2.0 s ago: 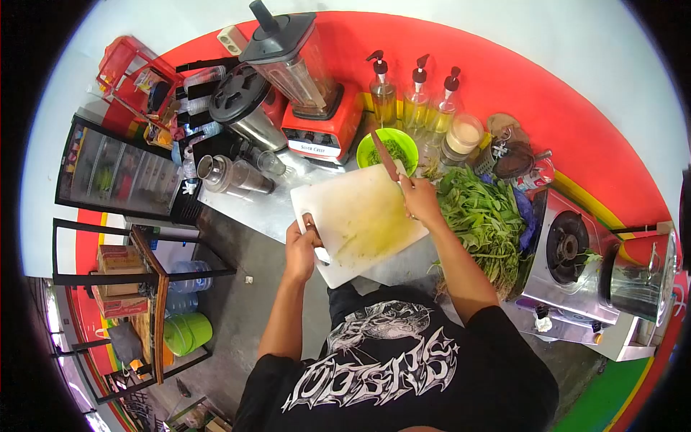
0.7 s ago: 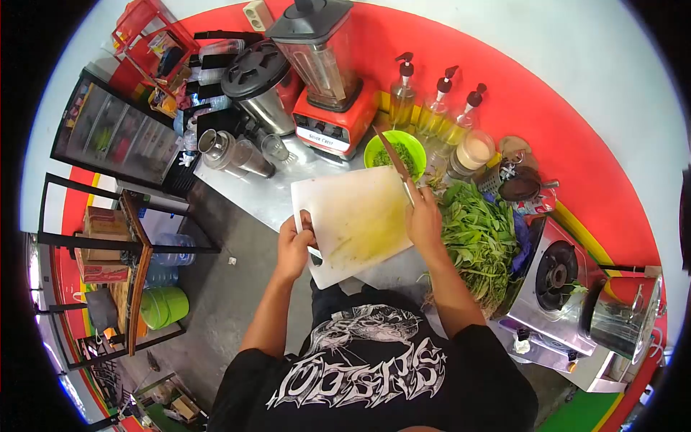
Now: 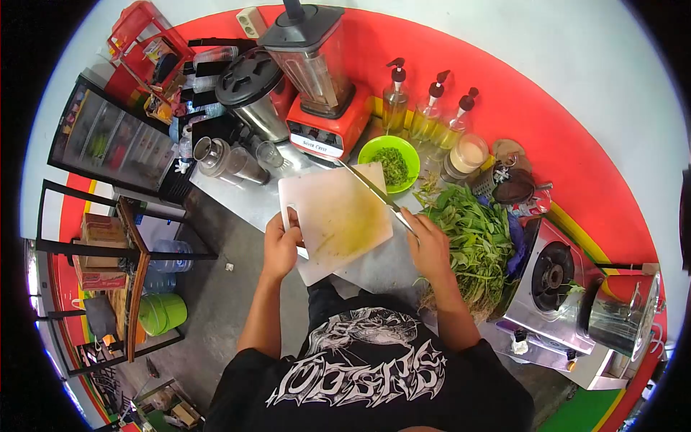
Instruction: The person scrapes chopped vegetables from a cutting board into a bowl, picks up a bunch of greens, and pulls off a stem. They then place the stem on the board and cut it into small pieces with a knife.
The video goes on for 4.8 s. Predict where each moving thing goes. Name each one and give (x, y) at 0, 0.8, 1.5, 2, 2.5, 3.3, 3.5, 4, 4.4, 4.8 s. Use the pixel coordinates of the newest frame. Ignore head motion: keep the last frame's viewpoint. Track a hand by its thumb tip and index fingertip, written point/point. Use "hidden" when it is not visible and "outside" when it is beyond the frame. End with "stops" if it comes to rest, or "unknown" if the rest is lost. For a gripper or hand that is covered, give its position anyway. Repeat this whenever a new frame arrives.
white cutting board: (337, 219) (321, 219) (356, 230) (350, 230) (353, 229) stops
kitchen knife: (380, 195) (412, 195) (412, 257) (391, 250) (386, 239) (395, 249) stops
left hand: (297, 230)/(301, 222) (276, 231)/(280, 223) (315, 219)/(318, 212) (317, 207)/(325, 202) (311, 208)/(320, 205) (376, 239)/(386, 238) (414, 257)/(423, 255) (466, 281)/(475, 270) (475, 288)/(477, 281) (478, 315)/(481, 309)
right hand: (413, 229)/(408, 207) (421, 220)/(425, 202) (402, 274)/(418, 263) (372, 269)/(391, 257) (365, 266)/(385, 251) (423, 311)/(427, 306) (454, 315)/(457, 310) (487, 312)/(487, 306) (490, 303)/(488, 298) (510, 286)/(504, 279)

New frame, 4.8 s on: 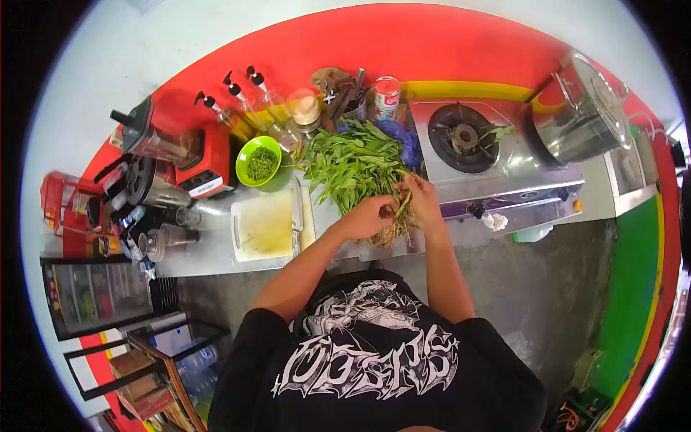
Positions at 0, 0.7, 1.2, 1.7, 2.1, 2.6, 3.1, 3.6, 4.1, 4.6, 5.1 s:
kitchen knife: (297, 216) (297, 216) (297, 216) (297, 216) (298, 220) (243, 207) (194, 222) (185, 223) (189, 224) (216, 207) (238, 225)
green vegetable stem: (403, 203) (318, 187) (231, 210) (198, 224) (205, 211) (220, 222) (205, 229) (198, 229) (204, 231) (202, 232) (185, 234)
left hand: (392, 218)/(392, 211) (311, 181)/(313, 175) (223, 203)/(222, 199) (192, 214)/(190, 210) (205, 208)/(206, 206) (211, 219)/(218, 209) (203, 232)/(206, 222) (198, 232)/(202, 228) (204, 234)/(207, 230) (200, 229)/(205, 224) (184, 232)/(185, 226)
right hand: (406, 173)/(400, 172) (327, 195)/(321, 180) (238, 226)/(235, 195) (276, 225)/(290, 209) (296, 233)/(309, 219) (247, 232)/(254, 220) (208, 244)/(213, 223) (200, 245)/(203, 224) (204, 246)/(205, 224) (227, 232)/(232, 221) (246, 225)/(253, 235)

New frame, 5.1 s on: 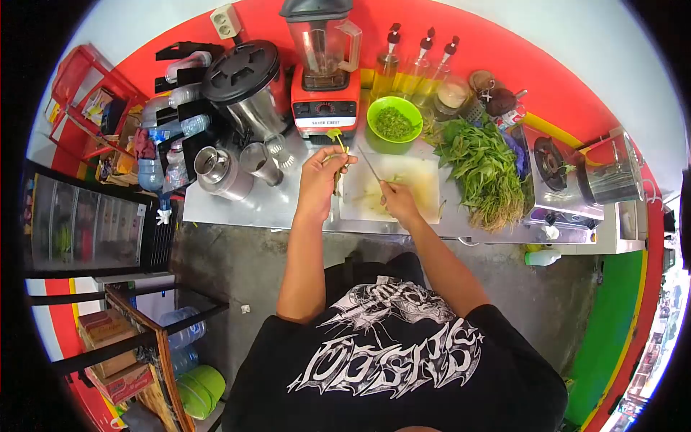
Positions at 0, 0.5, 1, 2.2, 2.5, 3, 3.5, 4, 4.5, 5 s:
kitchen knife: (374, 174) (371, 180) (384, 155) (388, 135) (369, 168) (361, 176) (391, 155) (413, 159) (422, 167) (437, 165)
green vegetable stem: (343, 157) (348, 153) (365, 157) (353, 171) (337, 175) (322, 177) (339, 184) (339, 191) (376, 179) (393, 183)
green leaf piece: hidden (344, 123) (361, 118) (383, 156) (368, 162) (376, 171) stops
left hand: (346, 152)/(346, 147) (343, 155)/(346, 150) (362, 158)/(365, 149) (359, 162)/(361, 154) (341, 158)/(341, 150) (321, 163)/(322, 159) (328, 157)/(327, 154) (339, 160)/(336, 157) (385, 166)/(377, 158) (399, 166)/(394, 163)
right hand: (383, 178)/(381, 191) (384, 189)/(384, 199) (397, 185)/(396, 161) (403, 165)/(399, 151) (383, 176)/(375, 184) (378, 182)/(373, 192) (404, 182)/(399, 188) (415, 185)/(411, 190) (412, 193)/(410, 194) (413, 185)/(413, 181)

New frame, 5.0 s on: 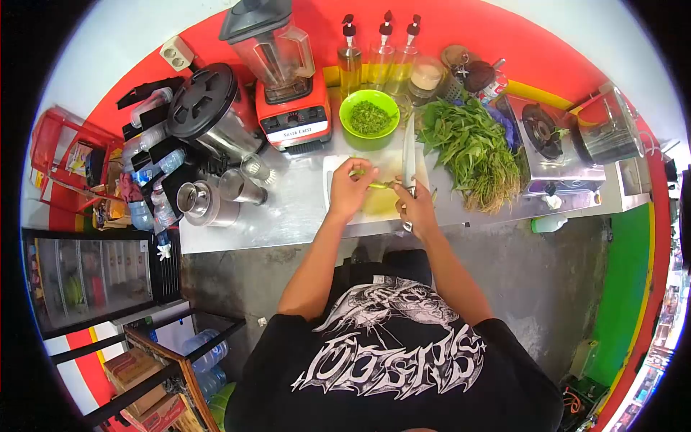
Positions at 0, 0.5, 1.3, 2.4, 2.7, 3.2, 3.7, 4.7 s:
kitchen knife: (409, 168) (404, 187) (395, 186) (410, 170) (416, 157) (429, 138) (429, 138) (433, 164)
green vegetable stem: (375, 185) (360, 191) (349, 196) (344, 195) (345, 193) (346, 191) (348, 192) (378, 193)
left hand: (377, 167)/(371, 164) (354, 189)/(351, 185) (379, 199)/(383, 195) (382, 199)/(380, 192) stops
right hand: (396, 183)/(396, 178) (402, 204)/(402, 199) (400, 207)/(409, 199) (412, 196)/(423, 183) (416, 190)/(424, 172) (404, 173)/(403, 166) (409, 118)/(412, 118) (418, 199)/(428, 193)

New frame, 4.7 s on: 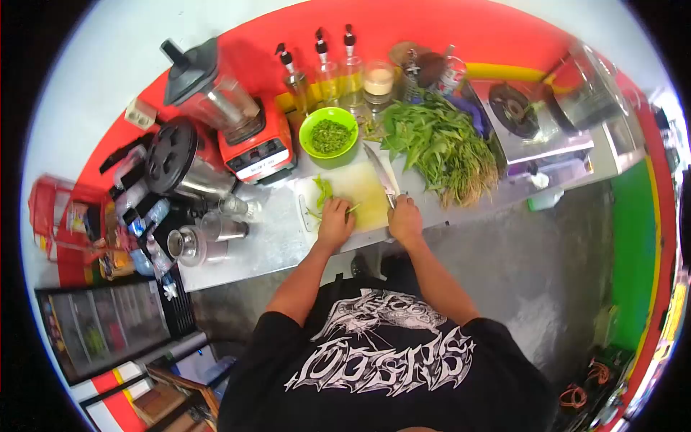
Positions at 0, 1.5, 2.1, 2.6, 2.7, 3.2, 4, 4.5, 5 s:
kitchen knife: (382, 178) (313, 225) (289, 220) (295, 212) (295, 211) (354, 213) (343, 221) (301, 266) (282, 287)
green vegetable stem: (348, 210) (346, 180) (347, 198) (351, 201) (350, 202) (328, 195) (325, 198) (339, 195) (331, 199)
left hand: (350, 212)/(350, 205) (331, 177)/(334, 174) (344, 191)/(345, 188) (345, 200)/(350, 198) (343, 200)/(348, 197) (326, 188)/(333, 181) (323, 187)/(323, 177) (333, 184)/(331, 163) (325, 185)/(327, 169)
right hand: (390, 208)/(399, 200) (370, 192)/(364, 164) (361, 201)/(356, 178) (360, 206)/(357, 189) (359, 206)/(357, 190) (380, 194)/(378, 194) (370, 201)/(371, 213) (362, 235)/(362, 212) (351, 240)/(346, 212)

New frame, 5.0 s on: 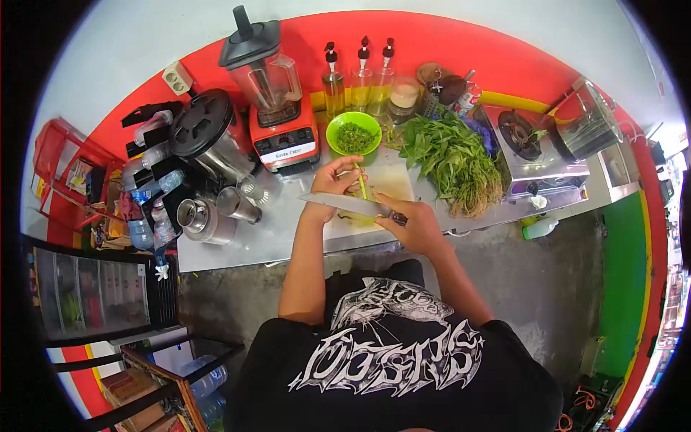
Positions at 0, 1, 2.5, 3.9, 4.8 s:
kitchen knife: (356, 206) (358, 197) (353, 191) (354, 189) (371, 190)
green vegetable stem: (362, 184) (368, 187) (370, 190) (370, 199) (364, 209)
left hand: (359, 169)/(361, 156) (366, 173)/(368, 157) (360, 167)/(364, 166) (359, 172)/(362, 171) (367, 198)/(368, 206)
right hand: (380, 220)/(377, 194) (380, 216)/(380, 191) (375, 208)/(373, 183) (382, 206)/(376, 183) (384, 204)/(389, 181)

